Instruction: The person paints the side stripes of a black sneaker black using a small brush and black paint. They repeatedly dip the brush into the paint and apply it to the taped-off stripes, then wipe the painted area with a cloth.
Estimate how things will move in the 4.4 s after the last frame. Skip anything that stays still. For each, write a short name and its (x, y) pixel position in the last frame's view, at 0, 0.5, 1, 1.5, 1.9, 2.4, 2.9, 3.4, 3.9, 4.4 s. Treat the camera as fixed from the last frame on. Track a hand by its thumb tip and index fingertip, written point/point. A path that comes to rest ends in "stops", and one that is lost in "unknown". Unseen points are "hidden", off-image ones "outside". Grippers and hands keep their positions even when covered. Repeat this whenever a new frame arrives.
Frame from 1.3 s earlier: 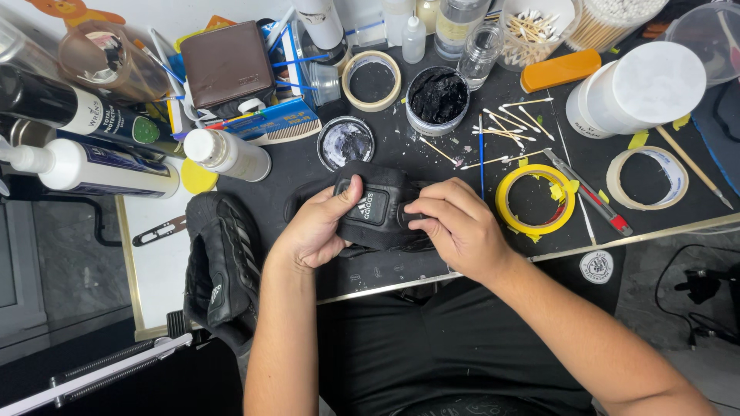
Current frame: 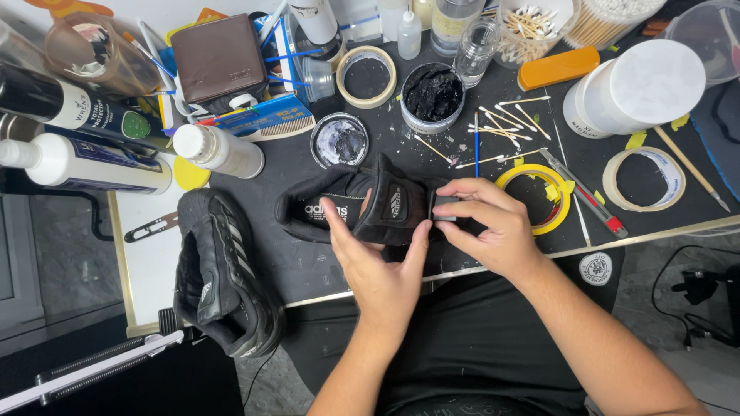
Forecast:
small black sponge applicator: (439, 206) (439, 206) (438, 205) (435, 211) (438, 215) (439, 216) (438, 219) (438, 219) (467, 194) (466, 192)
left hand: (427, 227)/(324, 204) (411, 208)/(404, 199) (404, 201)/(403, 231) (404, 200)/(403, 228) (406, 202)/(400, 234) (406, 203)/(402, 236) (406, 205)/(400, 243) (407, 219)/(400, 243) (350, 155)/(408, 197) (368, 135)/(416, 193)
right hand: (440, 224)/(438, 209) (439, 225)/(440, 209) (435, 223)/(442, 209) (430, 229)/(438, 214) (434, 234)/(440, 220) (434, 232)/(441, 218) (436, 238)/(437, 224) (438, 237)/(441, 224) (469, 202)/(471, 178) (472, 200)/(474, 174)

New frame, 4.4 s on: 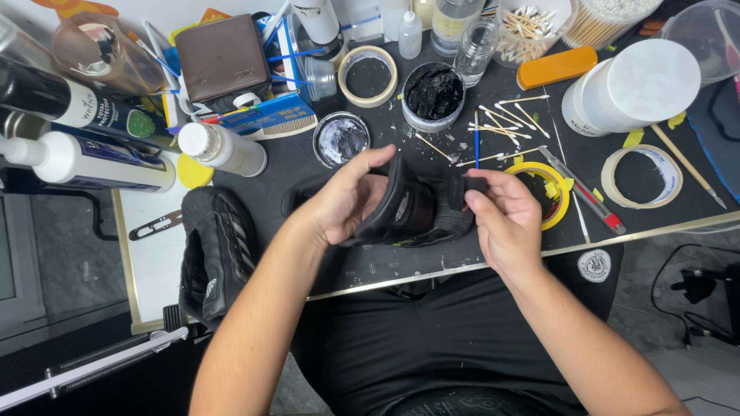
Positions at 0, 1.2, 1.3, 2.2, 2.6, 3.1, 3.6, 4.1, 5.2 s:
black sneaker with yellow masking tape: (382, 208) (386, 231) (387, 232) (388, 226) (383, 216) (384, 208) stops
small black sponge applicator: (466, 191) (434, 187) (437, 191) (453, 211) (447, 191) (452, 157) (441, 161) (432, 174) (455, 156)
left hand: (369, 133)/(416, 191) (393, 241)/(422, 205) (403, 238)/(427, 206) (393, 229)/(422, 200) (357, 185)/(399, 187) (385, 223)/(335, 165) (367, 207)/(320, 159) (354, 196)/(326, 205) (345, 209)/(342, 208)
right hand: (472, 198)/(474, 172) (433, 199)/(433, 173) (433, 201)/(436, 178) (443, 213)/(448, 202) (435, 192)/(441, 181) (457, 159)/(455, 144) (443, 171)/(439, 151) (438, 178)/(431, 163) (466, 161)/(460, 151)

